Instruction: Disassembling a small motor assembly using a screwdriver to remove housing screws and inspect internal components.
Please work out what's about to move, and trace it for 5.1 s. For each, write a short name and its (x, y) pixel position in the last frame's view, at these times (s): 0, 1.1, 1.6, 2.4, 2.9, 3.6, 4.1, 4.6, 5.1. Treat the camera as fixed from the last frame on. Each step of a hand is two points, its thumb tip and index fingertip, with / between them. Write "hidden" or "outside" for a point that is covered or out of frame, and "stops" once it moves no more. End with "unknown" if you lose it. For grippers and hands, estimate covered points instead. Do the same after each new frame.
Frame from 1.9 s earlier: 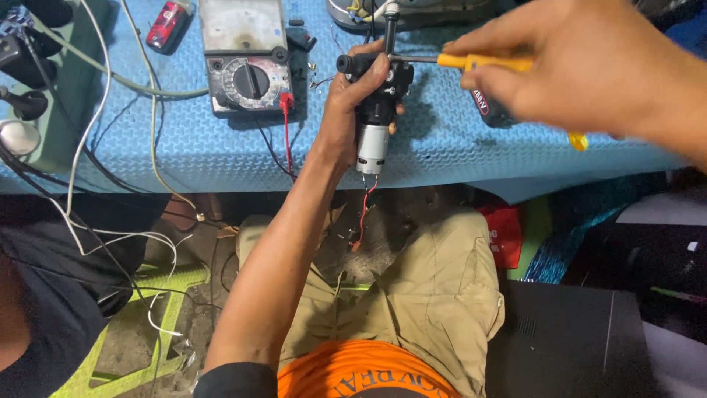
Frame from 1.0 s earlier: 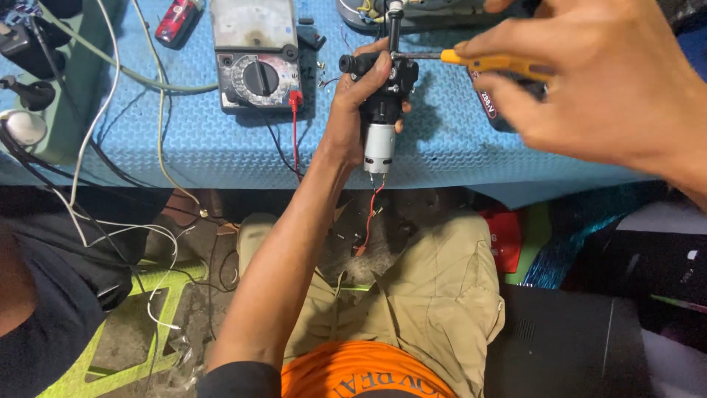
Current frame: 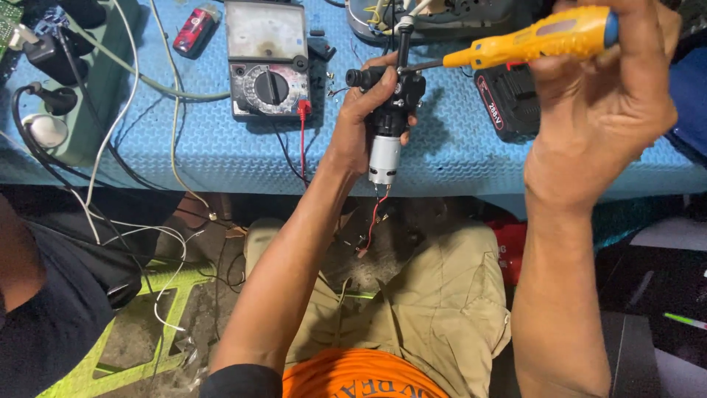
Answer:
yellow screwdriver with blue cap: (515, 46) (525, 52) (521, 55) (529, 67) (534, 67) (532, 75) (532, 72) (525, 84) (532, 98)
right hand: (547, 50)/outside (567, 66)/(643, 7) (547, 64)/(634, 7) (572, 78)/(640, 17) (592, 75)/(656, 25) (581, 84)/(653, 32) (580, 93)/(665, 37) (557, 110)/(646, 49) (572, 124)/(630, 83)

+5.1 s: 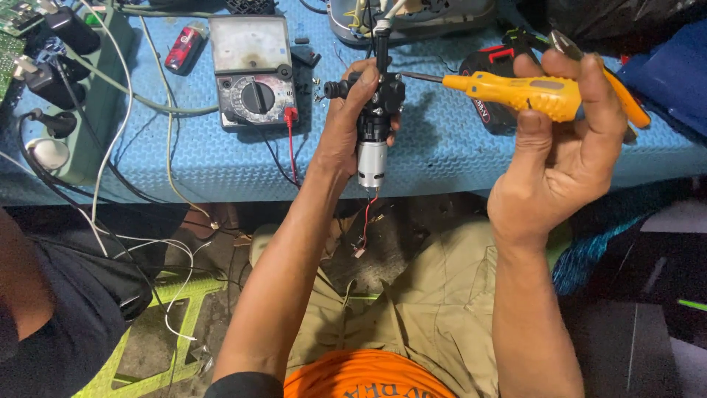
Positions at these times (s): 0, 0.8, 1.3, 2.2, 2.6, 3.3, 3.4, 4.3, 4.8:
yellow screwdriver with blue cap: (497, 88) (497, 89) (484, 74) (454, 70) (479, 67) (474, 64) (479, 66) (480, 68) (468, 59)
left hand: (374, 75)/(379, 69) (378, 79)/(380, 65) (370, 73)/(373, 63) (371, 72)/(374, 63) (363, 68)/(369, 62) (370, 73)/(373, 64) (367, 73)/(371, 65) (364, 74)/(371, 64) (360, 71)/(365, 63)
right hand: (538, 111)/(589, 66) (519, 91)/(521, 78) (450, 81)/(448, 77) (474, 76)/(450, 67) (457, 89)/(439, 65) (466, 75)/(445, 75) (472, 80)/(444, 66) (458, 95)/(443, 54) (464, 69)/(431, 42)

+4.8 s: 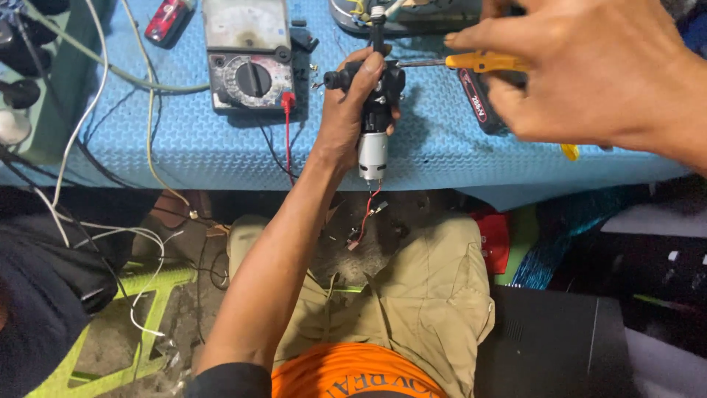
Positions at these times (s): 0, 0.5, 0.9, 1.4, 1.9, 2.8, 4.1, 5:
yellow screwdriver with blue cap: (494, 62) (494, 50) (490, 40) (489, 37) (505, 29) (504, 34) (515, 38) (514, 48)
left hand: (378, 63)/(378, 56) (372, 60)/(379, 60) (371, 59)/(380, 60) (370, 61)/(378, 61) (373, 59)/(380, 63) (371, 59)/(381, 60) (376, 61)/(381, 70) (376, 61)/(380, 69)
right hand: (489, 72)/(457, 41) (514, 45)/(536, 19) (515, 51)/(505, 25) (504, 37)/(502, 30) outside (555, 12)/outside (567, 45)/outside (563, 54)/outside

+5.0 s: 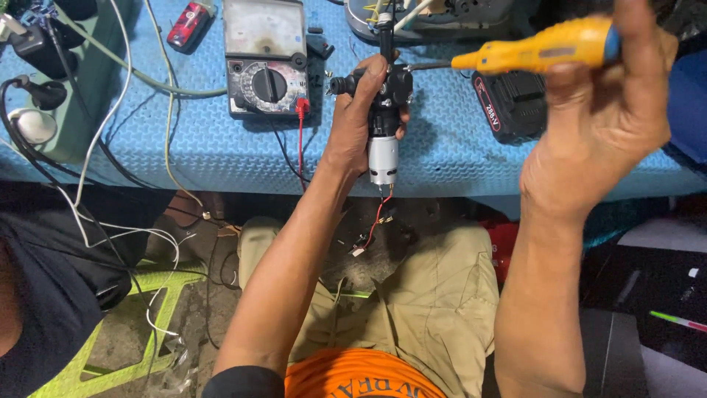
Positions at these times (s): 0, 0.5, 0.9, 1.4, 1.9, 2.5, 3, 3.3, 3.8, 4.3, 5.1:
yellow screwdriver with blue cap: (519, 54) (522, 56) (521, 61) (535, 75) (476, 100) (479, 106) stops
left hand: (383, 67)/(388, 74) (383, 66)/(388, 73) (383, 67)/(387, 73) (382, 66)/(389, 70) (383, 66)/(392, 78) (383, 69)/(390, 76) (386, 71)/(390, 67) (384, 72)/(390, 66) (388, 69)/(393, 72) (393, 72)/(396, 70) (402, 70)/(401, 77)
right hand: (568, 61)/outside (584, 59)/(648, 5) (577, 63)/(635, 18) (578, 96)/(611, 75) (467, 118)/(471, 114) (409, 105)/(415, 99) (417, 106)/(416, 100) (414, 105)/(417, 97) (412, 105)/(416, 98) (417, 102)/(422, 94) (452, 104)/(447, 89)

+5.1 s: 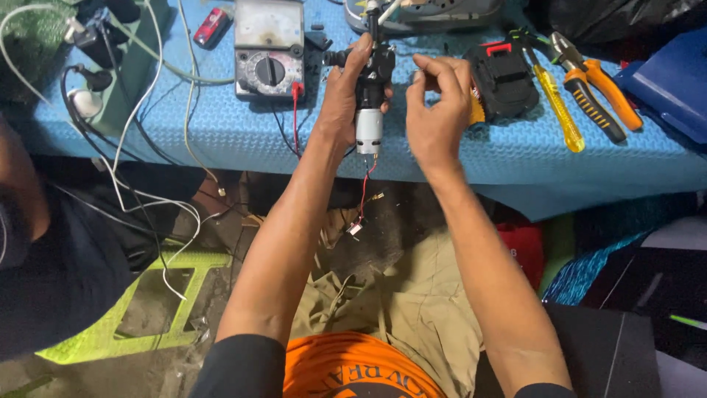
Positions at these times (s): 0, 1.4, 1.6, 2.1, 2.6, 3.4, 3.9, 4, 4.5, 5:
left hand: (368, 47)/(375, 56) (362, 54)/(378, 66) (362, 55)/(379, 67) (360, 49)/(372, 61) (367, 47)/(373, 50) (365, 53)/(374, 61) (368, 56)/(376, 56) (371, 55)/(379, 57) (374, 60)/(382, 72) (366, 57)/(378, 53)
right hand: (420, 78)/(412, 64) (423, 96)/(402, 83) (423, 97)/(402, 86) (393, 88)/(397, 89) (395, 90)/(398, 88) (419, 99)/(401, 97) (387, 192)/(370, 185) (380, 187)/(362, 175) (355, 219)/(350, 212) (392, 252)/(389, 245)

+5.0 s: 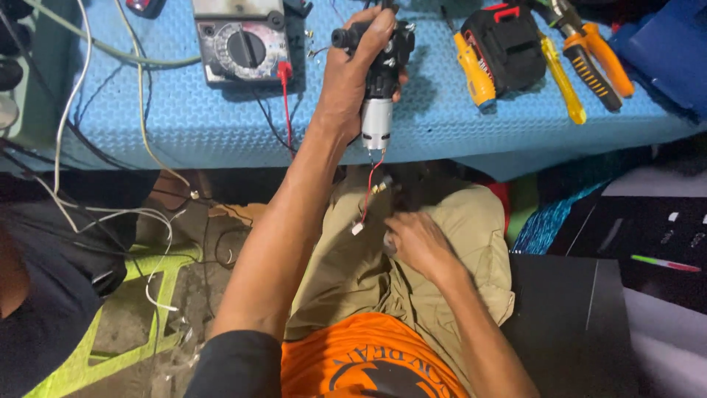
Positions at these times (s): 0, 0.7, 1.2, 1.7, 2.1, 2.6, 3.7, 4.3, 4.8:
black pump assembly with silver motor: (381, 80) (382, 80) (381, 78) (385, 76) (383, 78) (387, 66) stops
left hand: (386, 26)/(388, 16) (386, 25)/(388, 17) (389, 21)/(389, 14) (389, 15)/(387, 28) (390, 15)/(391, 33) (398, 4)/(397, 12) (408, 10)/(400, 13) stops
right hand: (392, 234)/(387, 227) (395, 289)/(386, 264) (401, 309)/(387, 283) (386, 336)/(372, 306) (392, 316)/(373, 296) (425, 7)/outside (419, 20)/(420, 1) (419, 18)/outside (431, 19)/(429, 6)

